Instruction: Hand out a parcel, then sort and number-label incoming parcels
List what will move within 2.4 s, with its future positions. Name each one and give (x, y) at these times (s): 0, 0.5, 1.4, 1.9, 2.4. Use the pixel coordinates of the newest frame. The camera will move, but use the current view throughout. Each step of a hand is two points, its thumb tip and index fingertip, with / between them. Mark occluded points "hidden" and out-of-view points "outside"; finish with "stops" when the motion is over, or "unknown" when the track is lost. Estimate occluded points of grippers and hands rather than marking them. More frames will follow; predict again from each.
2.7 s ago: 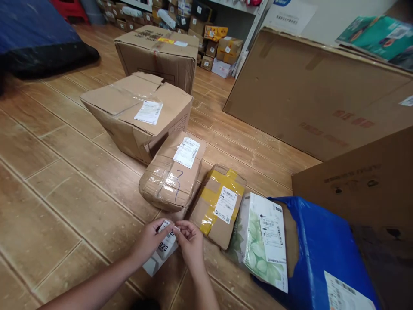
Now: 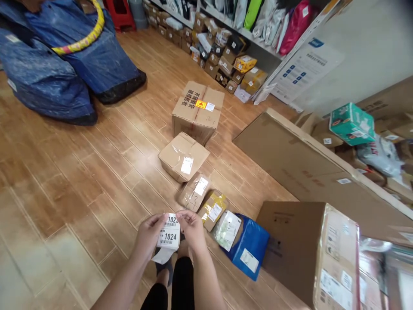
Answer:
strip of white number labels: (168, 236) (194, 200) (156, 181) (164, 159) (173, 135)
left hand: (171, 212)/(169, 218) (196, 187)/(193, 194) (155, 176)/(147, 182) unknown
right hand: (176, 212)/(176, 216) (199, 187)/(200, 191) (173, 175)/(172, 180) (173, 165)/(167, 169) (177, 129)/(177, 136)

